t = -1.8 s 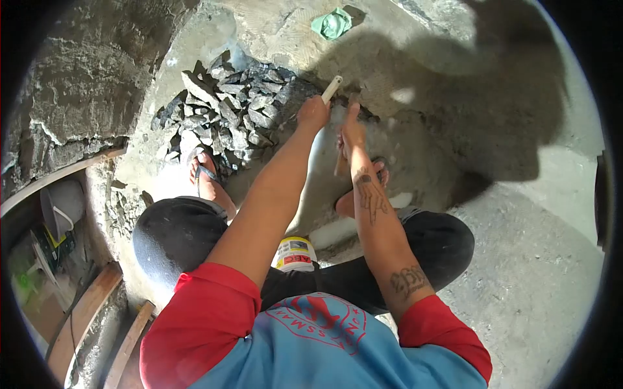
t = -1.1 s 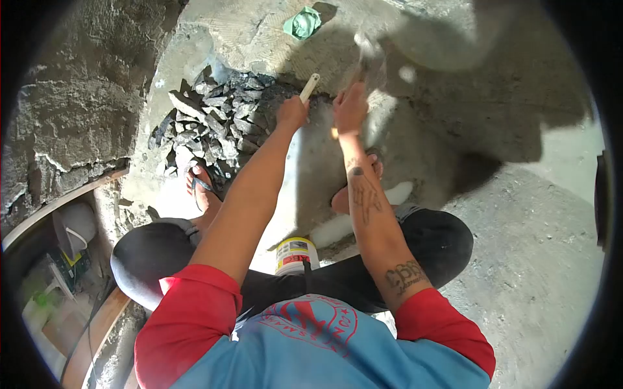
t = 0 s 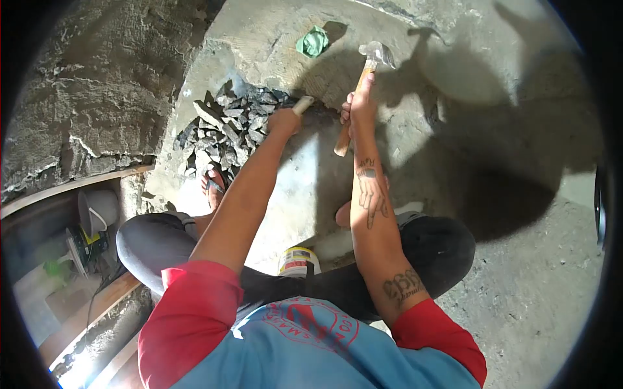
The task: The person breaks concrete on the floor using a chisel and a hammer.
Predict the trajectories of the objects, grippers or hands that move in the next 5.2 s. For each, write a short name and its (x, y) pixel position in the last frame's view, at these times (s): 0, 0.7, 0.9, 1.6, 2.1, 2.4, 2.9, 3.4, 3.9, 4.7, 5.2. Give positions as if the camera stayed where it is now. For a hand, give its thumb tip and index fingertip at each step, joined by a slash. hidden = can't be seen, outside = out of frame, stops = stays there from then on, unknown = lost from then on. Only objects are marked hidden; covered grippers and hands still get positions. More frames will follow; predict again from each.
claw hammer with wooden handle: (362, 89) (455, 91) (480, 111) (503, 129) (491, 118) (460, 101) (443, 95) (401, 97) (398, 140) (377, 141) (381, 142)
chisel with pale handle: (300, 107) (187, 73) (134, 90) (149, 206) (89, 127) (194, 56) (299, 155) (304, 169) (305, 179) stops
left hand: (298, 115)/(287, 117) (191, 84)/(176, 81) (140, 104)/(126, 106) (156, 212)/(150, 219) (95, 135)/(90, 142) (198, 68)/(185, 68) (292, 176)/(287, 168) (296, 182)/(295, 175) (296, 195)/(295, 184) stops
right hand: (373, 77)/(354, 102) (425, 61)/(438, 105) (459, 67)/(466, 117) (512, 64)/(500, 111) (492, 60)/(488, 104) (453, 42)/(459, 92) (428, 23)/(450, 67) (387, 67)/(383, 76) (377, 109)/(378, 121) (349, 115)/(358, 122) (353, 116)/(364, 123)

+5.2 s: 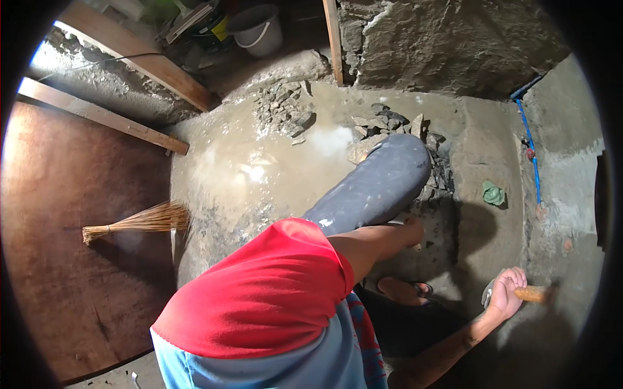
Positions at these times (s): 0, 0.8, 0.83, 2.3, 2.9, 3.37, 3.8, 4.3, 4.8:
claw hammer with wooden handle: (521, 294) (521, 292) (521, 292) (533, 311) stops
chisel with pale handle: (418, 244) (418, 245) (418, 245) (413, 246) (412, 245) (412, 246) (413, 245) (411, 245) (430, 255)
left hand: (404, 243)/(407, 238) (404, 243)/(408, 238) (404, 243)/(408, 238) (406, 247)/(405, 236) (404, 245)/(403, 235) (405, 247)/(403, 235) (404, 243)/(403, 236) (405, 246)/(402, 235) (424, 260)/(418, 250)
right hand: (525, 280)/(524, 284) (526, 278)/(524, 283) (526, 278)/(524, 283) (530, 304)/(527, 306) stops

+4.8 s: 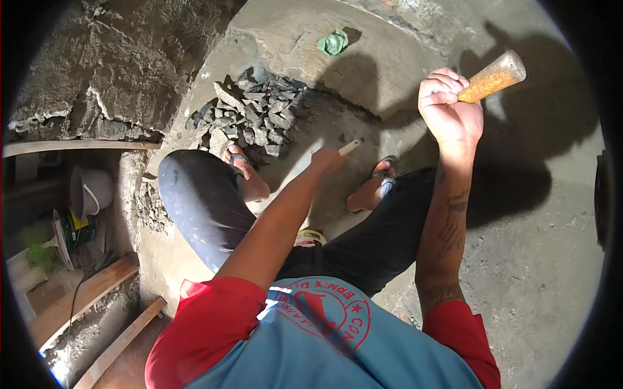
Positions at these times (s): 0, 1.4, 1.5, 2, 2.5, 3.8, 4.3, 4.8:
claw hammer with wooden handle: (479, 86) (491, 86) (490, 84) (492, 83) (494, 86) (414, 70) (364, 108) (302, 74)
chisel with pale handle: (346, 149) (270, 97) (284, 93) (295, 101) (226, 94) (238, 33) (248, 61) (269, 61)
left hand: (346, 160)/(335, 158) (272, 103)/(260, 106) (287, 100)/(274, 100) (296, 112)/(287, 111) (248, 106)/(238, 104) (248, 36)/(229, 47) (251, 67)/(236, 66) (271, 67)/(262, 73)
right hand: (466, 80)/(466, 88) (481, 81)/(482, 89) (479, 81)/(480, 88) (482, 82)/(481, 89) (485, 87)/(482, 92) (439, 63)/(423, 62) (349, 118)/(352, 116) (303, 65)/(297, 85)

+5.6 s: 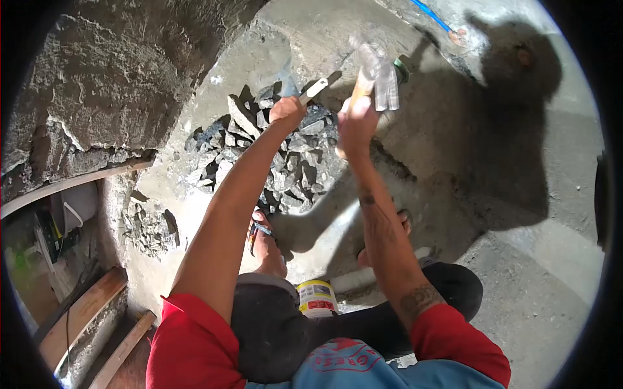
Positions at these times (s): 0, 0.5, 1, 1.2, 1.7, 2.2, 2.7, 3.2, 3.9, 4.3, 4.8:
claw hammer with wooden handle: (362, 93) (356, 95) (352, 109) (348, 113) (348, 111) (371, 89) (344, 89) (367, 70) (331, 117) (338, 98) (381, 71)
left hand: (305, 107)/(295, 108) (304, 106)/(295, 108) (304, 107)/(295, 107) (304, 107)/(294, 107) (296, 109)/(294, 114) (314, 91)/(296, 99) (314, 98)/(299, 106) (313, 99)/(301, 106) (312, 98)/(300, 106) (313, 99)/(302, 105) (298, 98)/(288, 98)
right hand: (358, 97)/(341, 112) (355, 95)/(339, 111) (343, 100)/(340, 112) (351, 98)/(342, 127) (349, 93)/(341, 121) (378, 78)/(362, 98) (350, 72)/(340, 97) (370, 55)/(360, 83) (333, 94)/(329, 113) (335, 89)/(334, 100) (393, 54)/(371, 82)

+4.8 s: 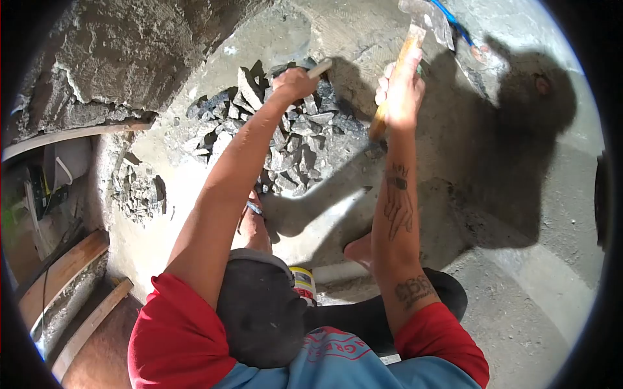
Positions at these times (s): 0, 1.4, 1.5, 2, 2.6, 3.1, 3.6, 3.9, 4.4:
claw hammer with wooden handle: (403, 66) (533, 265) (526, 252) (487, 196) (453, 202) (447, 214) (445, 214) (445, 211) (443, 216)
chisel with pale handle: (316, 70) (208, 9) (271, 11) (216, 72) hidden hidden hidden hidden hidden
left hand: (311, 79)/(301, 78) (204, 33)/(178, 31) (257, 31)/(233, 26) (268, 74)/(249, 57) (344, 74)/(333, 69) (349, 79)/(335, 72) (343, 79)/(327, 71) (345, 77)/(330, 69) (342, 82)/(327, 73)
right hand: (418, 52)/(391, 75) (542, 247)/(528, 260) (532, 234)/(522, 251) (477, 189)/(477, 205) (462, 223)/(461, 233) (448, 212)/(450, 220) (447, 217)/(444, 220) (445, 214)/(447, 219) (443, 221)/(444, 223)

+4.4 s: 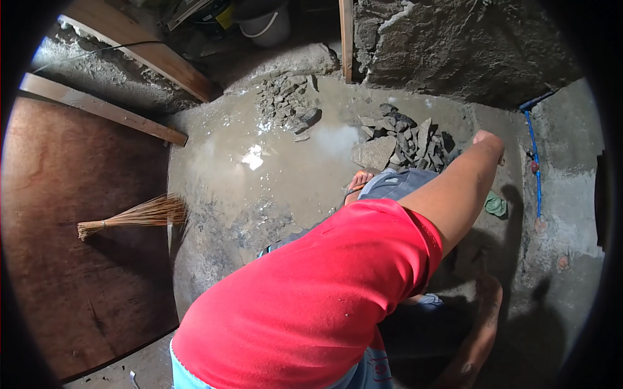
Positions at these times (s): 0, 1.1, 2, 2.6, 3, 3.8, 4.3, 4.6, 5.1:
claw hammer with wooden handle: (485, 272) (486, 277) (482, 276) (501, 293) (508, 330) (529, 327) (544, 316) (545, 318) (524, 342)
chisel with pale handle: hidden (494, 156) (451, 199) (457, 190) (446, 206) (509, 257) (475, 245) (475, 251) (481, 238)
left hand: (494, 168)/(488, 161) (489, 161)/(479, 146) (452, 204)/(438, 200) (454, 198)/(440, 181) (445, 213)/(434, 197) (486, 243)/(495, 237) (471, 248)/(472, 234) (471, 253)/(474, 237) (478, 242)/(479, 227)
right hand: (484, 274)/(482, 278) (479, 278)/(480, 287) (475, 281)/(475, 292) (496, 288)/(490, 299) (519, 318)/(511, 322) (524, 326)/(517, 321) (535, 314)/(529, 309) (535, 314)/(529, 310) (526, 337)/(515, 332)

